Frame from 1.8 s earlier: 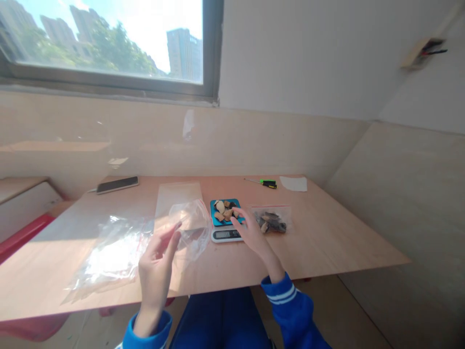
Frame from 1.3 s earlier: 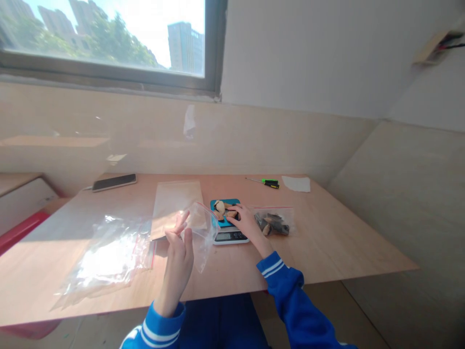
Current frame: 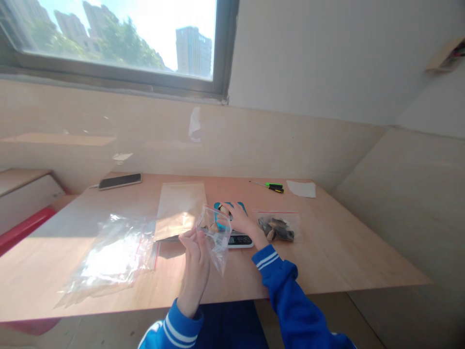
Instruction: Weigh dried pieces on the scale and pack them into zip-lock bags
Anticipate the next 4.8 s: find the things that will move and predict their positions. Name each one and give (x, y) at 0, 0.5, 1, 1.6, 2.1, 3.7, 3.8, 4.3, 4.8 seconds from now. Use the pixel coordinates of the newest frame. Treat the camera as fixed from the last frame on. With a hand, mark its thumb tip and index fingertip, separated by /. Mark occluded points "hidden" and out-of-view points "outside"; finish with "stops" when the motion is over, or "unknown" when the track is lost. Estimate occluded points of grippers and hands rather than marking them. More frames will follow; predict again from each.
clear zip-lock bag: (214, 238) (212, 238) (214, 238) (209, 241) (226, 253) (223, 284) (223, 284) (222, 283) (220, 274)
bunch of dried pieces: (224, 211) (232, 209) (226, 200) (208, 243) (228, 264) (222, 291) (222, 292) (221, 289) (220, 283)
left hand: (200, 231)/(197, 224) (198, 232)/(197, 227) (200, 229)/(199, 227) (192, 236)/(186, 226) (208, 251)/(211, 233) (184, 258)/(186, 257) (184, 257)/(185, 257) (181, 257)/(183, 257) (189, 258)/(190, 256)
right hand: (220, 221)/(219, 204) (229, 214)/(224, 205) (223, 208)/(219, 193) (221, 252)/(230, 223) (246, 251)/(240, 230) (264, 260)/(258, 259) (264, 261)/(258, 259) (262, 261)/(257, 260) (252, 258)/(247, 254)

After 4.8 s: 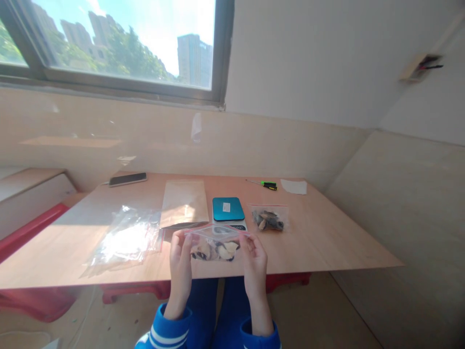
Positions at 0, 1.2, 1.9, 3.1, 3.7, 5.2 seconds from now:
clear zip-lock bag: (216, 248) (215, 253) (214, 253) (214, 253) (215, 255) (217, 258)
bunch of dried pieces: (215, 250) (215, 255) (214, 255) (214, 256) (215, 257) (218, 261)
left hand: (191, 234)/(192, 235) (188, 234)/(188, 239) (185, 238)/(189, 239) (195, 237)/(195, 237) (201, 241)/(199, 242) (206, 245)/(204, 244)
right hand: (242, 235)/(239, 235) (244, 238)/(242, 239) (239, 237)/(233, 241) (236, 240)/(233, 236) (234, 240)/(232, 242) (227, 243)/(226, 245)

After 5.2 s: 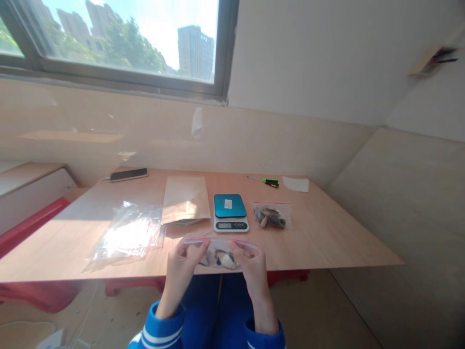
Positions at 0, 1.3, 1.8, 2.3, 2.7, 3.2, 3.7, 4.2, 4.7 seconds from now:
clear zip-lock bag: (219, 255) (221, 257) (221, 259) (213, 259) (226, 258) (283, 235) (279, 224) stops
bunch of dried pieces: (219, 258) (223, 259) (223, 262) (215, 265) (226, 262) (282, 239) (282, 225) (277, 228) (277, 228)
left hand: (207, 242)/(206, 241) (215, 246)/(216, 245) (220, 251)/(224, 250) (196, 238)/(197, 242) (206, 239)/(205, 245) (189, 235)/(196, 239) (183, 221)/(188, 211) (182, 195)/(184, 189) (186, 211)/(189, 205)
right hand: (229, 241)/(228, 242) (235, 243)/(232, 247) (234, 244)/(230, 252) (226, 247)/(228, 241) (259, 237)/(256, 239) (300, 223)/(310, 223) (260, 223)/(269, 214) (187, 218)/(186, 220) unknown

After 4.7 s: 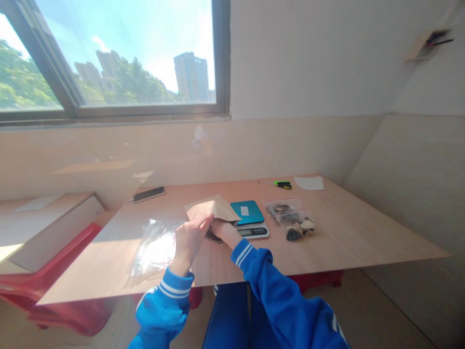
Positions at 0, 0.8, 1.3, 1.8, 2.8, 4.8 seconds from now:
bunch of dried pieces: hidden (213, 225) (231, 215) (245, 204) (246, 214) (246, 212)
left hand: (208, 222)/(210, 216) (204, 213)/(205, 209) (203, 210)/(203, 205) (197, 215)/(198, 210) (196, 217)/(196, 212) (201, 221)/(202, 216)

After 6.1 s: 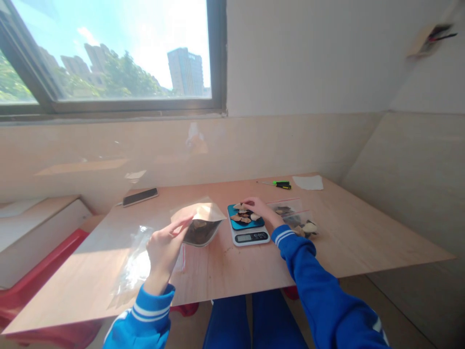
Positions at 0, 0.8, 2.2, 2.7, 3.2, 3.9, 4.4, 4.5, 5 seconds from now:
clear zip-lock bag: hidden hidden hidden (220, 238) (231, 243) (221, 235) (219, 237) (221, 240) (223, 240)
right hand: (243, 204)/(241, 204) (261, 198)/(251, 203) (237, 287)/(223, 284) (235, 249)/(229, 244) (244, 248)/(236, 252) (254, 222)/(250, 217) (248, 221)/(243, 214) (250, 220)/(244, 213) (252, 216)/(245, 215)

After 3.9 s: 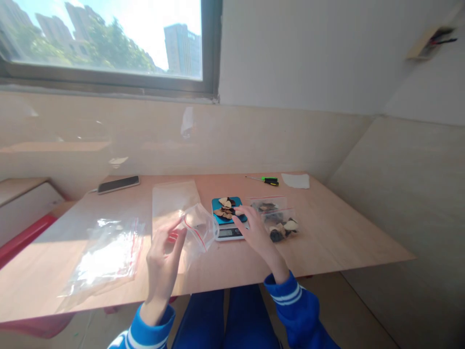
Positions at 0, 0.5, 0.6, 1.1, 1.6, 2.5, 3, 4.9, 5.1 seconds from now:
clear zip-lock bag: (198, 231) (195, 233) (198, 235) (201, 235) (201, 237) (201, 241) (202, 241) (211, 257) (216, 240)
bunch of dried pieces: (227, 208) (227, 208) (227, 209) (229, 212) (213, 212) (203, 232) (202, 237) (212, 255) (217, 241)
right hand: (235, 218)/(232, 212) (231, 216)/(227, 208) (233, 215)/(228, 208) (235, 211)/(228, 210) (222, 209)/(212, 206) (205, 222)/(189, 218) (208, 208)/(198, 199) (218, 218)/(215, 224) (234, 209)/(232, 219)

